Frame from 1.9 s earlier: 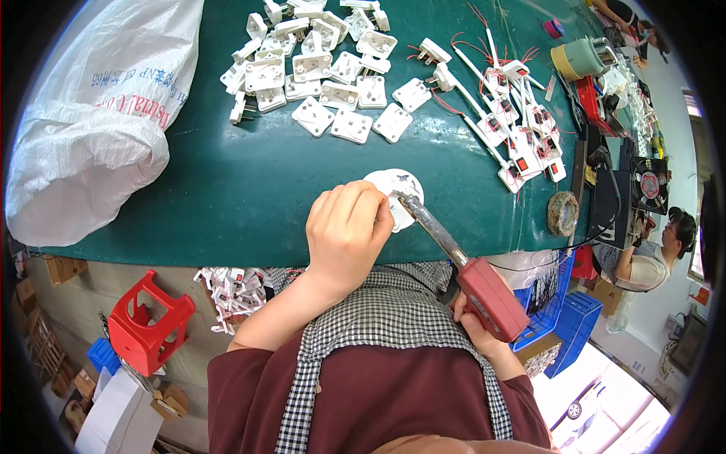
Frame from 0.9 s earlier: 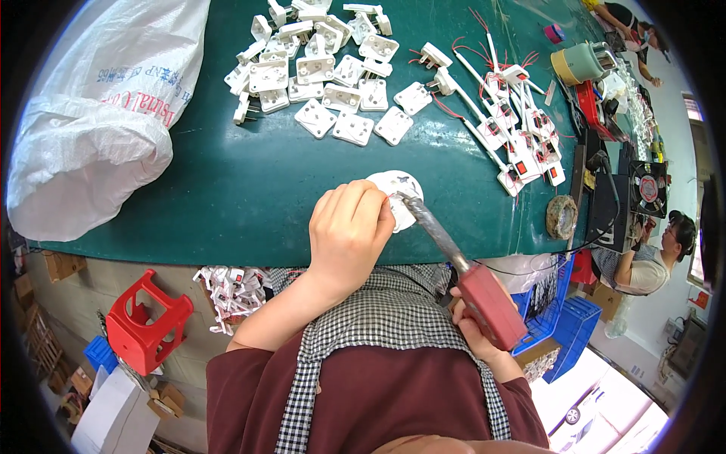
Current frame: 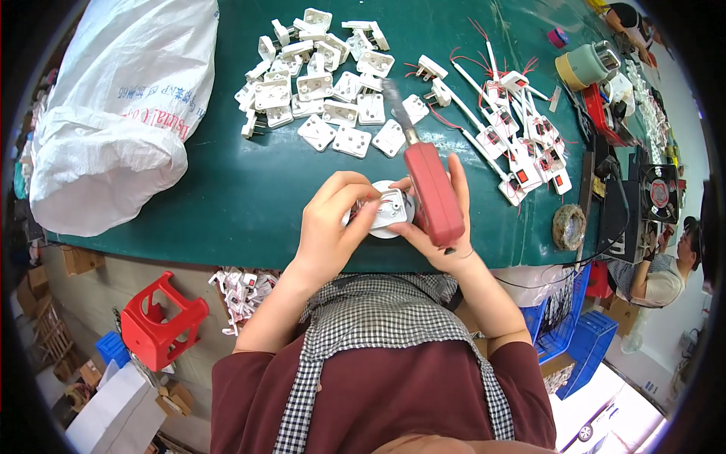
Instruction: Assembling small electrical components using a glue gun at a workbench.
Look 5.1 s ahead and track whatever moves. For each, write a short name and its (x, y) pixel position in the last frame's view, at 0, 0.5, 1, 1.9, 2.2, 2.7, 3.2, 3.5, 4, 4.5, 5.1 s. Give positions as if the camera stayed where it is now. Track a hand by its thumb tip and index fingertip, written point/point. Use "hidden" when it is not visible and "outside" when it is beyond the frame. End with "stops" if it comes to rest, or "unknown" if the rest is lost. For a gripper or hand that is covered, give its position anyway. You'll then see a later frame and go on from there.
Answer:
red soldering gun: (427, 170) (433, 186) (489, 235) (500, 296) (502, 297) (497, 294) (501, 295) (508, 292) (583, 285) (574, 212) (561, 165)
white switch housing with stem and red wires: (356, 212) (360, 216) (365, 220) (368, 227) (367, 229) (365, 230) (364, 230) (365, 229) (344, 227) (344, 248) hidden
left hand: (371, 207)/(374, 199) (377, 223)/(380, 215) (376, 219)/(376, 212) (382, 224)/(381, 217) (380, 226)/(380, 219) (379, 227)/(382, 220) (381, 227)/(382, 221) (384, 227)/(382, 222) (369, 222)/(366, 217) (370, 218)/(373, 189) (244, 252)/(234, 237)
right hand: (389, 232)/(442, 152) (384, 233)/(458, 180) (438, 268)/(483, 218) (484, 334)/(482, 299) (475, 325)/(482, 296) (476, 332)/(491, 280) (476, 333)/(487, 286) (481, 325)/(486, 294) (579, 303)/(576, 284) (532, 226)/(587, 212) (532, 180)/(577, 163)

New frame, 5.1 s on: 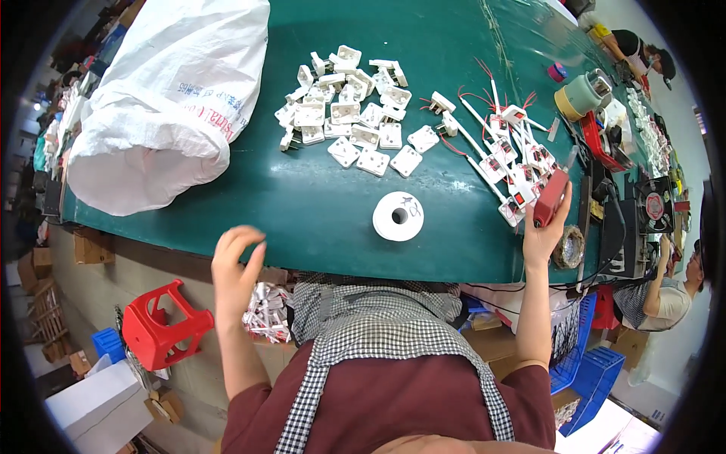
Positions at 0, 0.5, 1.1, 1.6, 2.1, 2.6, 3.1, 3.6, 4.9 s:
red soldering gun: (556, 186) (512, 269) (482, 283) (492, 267) (507, 268) (467, 239) (492, 220) (467, 210) (505, 272)
white plug base: (344, 151) (346, 158) (347, 190) (392, 215) (404, 214) stops
white switch housing with stem and red wires: (513, 211) (493, 270) (471, 261) (471, 261) (479, 260) (420, 274) (379, 263) (373, 261) (349, 233)
left hand: (267, 250)/(260, 234) (349, 161)/(338, 146) (343, 201)/(349, 184) (386, 227)/(393, 197) (402, 249)/(413, 211) (433, 307)/(448, 237) (408, 254)/(414, 240) (401, 271)/(401, 264) (385, 223)/(387, 220)
right hand: (531, 203)/(570, 183) (487, 276)/(527, 270) (479, 289)/(490, 272) (457, 284)/(508, 270) (462, 277)/(521, 271) (418, 296)/(497, 230) (418, 268)/(509, 209) (408, 264)/(476, 197) (472, 309)/(488, 255)

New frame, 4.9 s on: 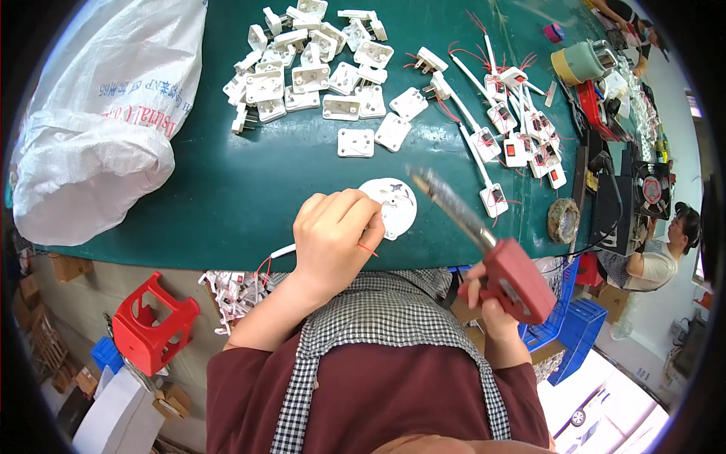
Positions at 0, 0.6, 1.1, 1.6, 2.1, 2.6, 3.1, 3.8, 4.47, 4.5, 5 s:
red soldering gun: (506, 262) (481, 283) (472, 285) (469, 286) (498, 279) (416, 155) (440, 181) (470, 215) (493, 292) stops
white switch housing with stem and red wires: (329, 236) (330, 235) (329, 234) (331, 234) (333, 234) (330, 227) (345, 227) (364, 229) (371, 231) stops
left hand: (370, 212)/(373, 212) (372, 212)/(374, 212) (373, 213)/(375, 212) (373, 214)/(376, 213) (370, 214)/(375, 212) (369, 209)/(370, 206) (376, 237)/(378, 230) (376, 227)/(379, 222) (388, 230)/(384, 226) stops
right hand: (471, 304)/(486, 240) (451, 313)/(459, 282) (445, 317)/(465, 270) (443, 314)/(467, 269) (453, 302)/(469, 272) (401, 226)/(431, 128) (382, 239)/(457, 177) (412, 255)/(473, 202) (475, 328)/(486, 280) (475, 328)/(486, 279) (473, 329)/(488, 274)

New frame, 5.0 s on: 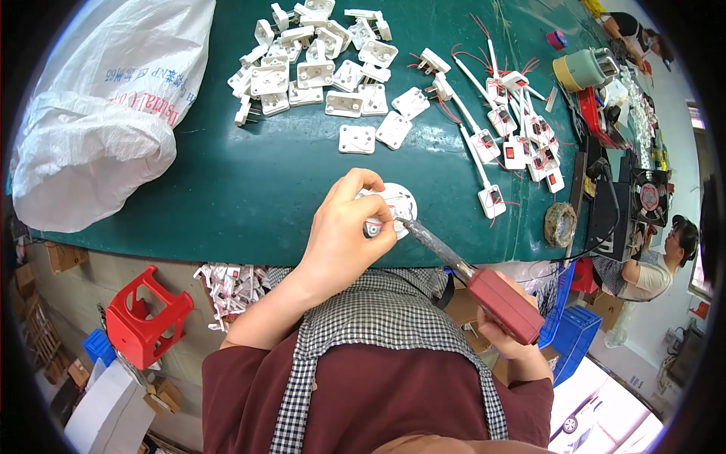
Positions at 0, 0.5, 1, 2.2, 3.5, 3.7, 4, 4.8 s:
red soldering gun: (487, 287) (488, 284) (522, 280) (509, 186) (544, 245) (549, 249) (539, 236) (491, 212)
white plug base: (390, 212) (389, 211) (391, 212) (230, 257) hidden hidden hidden hidden
white switch housing with stem and red wires: (370, 228) (370, 226) (370, 224) (215, 274) hidden hidden hidden hidden
white plug base: (357, 140) (357, 140) (357, 140) (357, 140) (387, 197) (383, 205) (391, 211) (385, 213)
white switch housing with stem and red wires: (492, 201) (492, 201) (492, 201) (492, 197) (505, 242) (511, 245) (488, 247) (379, 262)
left hand: (386, 226)/(380, 222) (387, 227)/(379, 223) (386, 224)/(380, 221) (249, 280)/(241, 233) (362, 216)/(388, 204) (360, 220)/(386, 209) (375, 257)/(406, 226) (401, 259)/(404, 248)
right hand: (468, 329)/(485, 274) (473, 329)/(490, 264) (512, 324)/(516, 266) (482, 206)/(531, 181) (495, 252)/(556, 246) (497, 255)/(563, 251) (469, 267)/(559, 233) (417, 269)/(514, 200)

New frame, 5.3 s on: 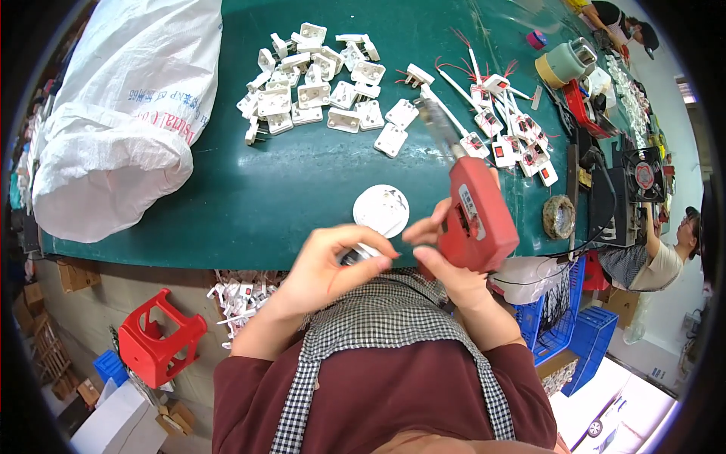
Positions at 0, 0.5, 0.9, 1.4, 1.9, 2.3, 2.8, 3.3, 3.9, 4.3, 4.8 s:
red soldering gun: (473, 186) (435, 172) (490, 267) (473, 278) (461, 287) (496, 269) (398, 170) (421, 183) (413, 176) (484, 228) (491, 289)
white switch housing with stem and red wires: (357, 255) (337, 237) (337, 240) (337, 240) (337, 241) (337, 241) (335, 233) (345, 230) (358, 227) (367, 225) (367, 222)
left hand: (386, 263)/(389, 258) (372, 216)/(371, 211) stops
right hand: (416, 252)/(479, 172) (403, 223)/(451, 157) (465, 310)/(477, 252) (450, 317)/(462, 270) (440, 322)/(461, 274) (459, 297)/(477, 257) (392, 232)/(416, 149) (384, 231)/(446, 173) (382, 231)/(433, 166) (441, 272)/(485, 211) (472, 326)/(477, 286)

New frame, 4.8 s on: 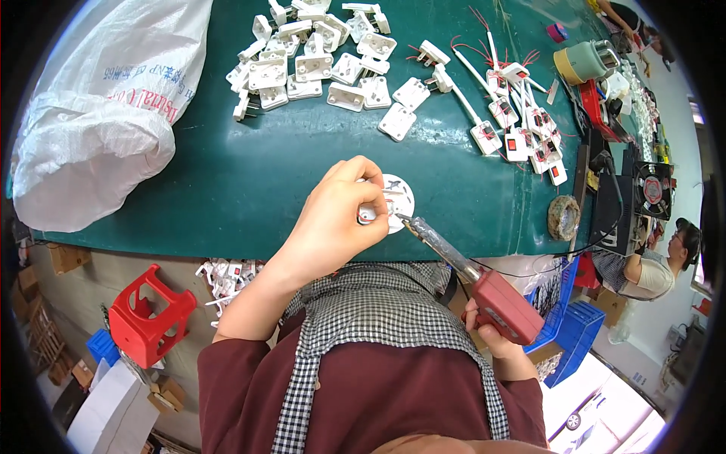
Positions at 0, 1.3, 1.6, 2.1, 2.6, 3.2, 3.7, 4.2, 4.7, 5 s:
red soldering gun: (491, 289) (499, 294) (587, 242) (486, 115) (493, 119) (511, 171) (557, 237) (566, 248) (558, 241) (444, 223)
white plug base: (388, 205) (389, 204) (381, 202) (271, 247) (246, 265) hidden hidden hidden hidden hidden
white switch housing with stem and red wires: (366, 213) (367, 214) (360, 213) (248, 264) (231, 285) hidden hidden hidden hidden hidden
white plug base: (242, 106) (242, 106) (242, 106) (242, 106) (242, 106) (242, 105) (375, 191) (379, 199) (383, 199) (387, 202)
white switch housing with stem and red wires: (485, 137) (485, 137) (485, 137) (474, 124) (481, 130) (497, 183) (524, 234) (530, 242) (510, 244) (411, 269)
left hand: (379, 218)/(378, 215) (380, 218)/(376, 213) (373, 219)/(371, 211) (281, 262)/(262, 217) (254, 279)/(234, 251) (250, 111)/(238, 108) (345, 203)/(354, 201) (348, 209)/(351, 207) (377, 252)/(398, 222) (415, 294)/(422, 210)
right hand: (469, 325)/(476, 284) (470, 334)/(489, 284) (559, 314)/(585, 223) (475, 145)/(505, 105) (478, 145)/(509, 107) (487, 197)/(529, 164) (514, 241)/(572, 244) (519, 250)/(581, 254) (490, 256)/(574, 247) (413, 275)/(503, 208)

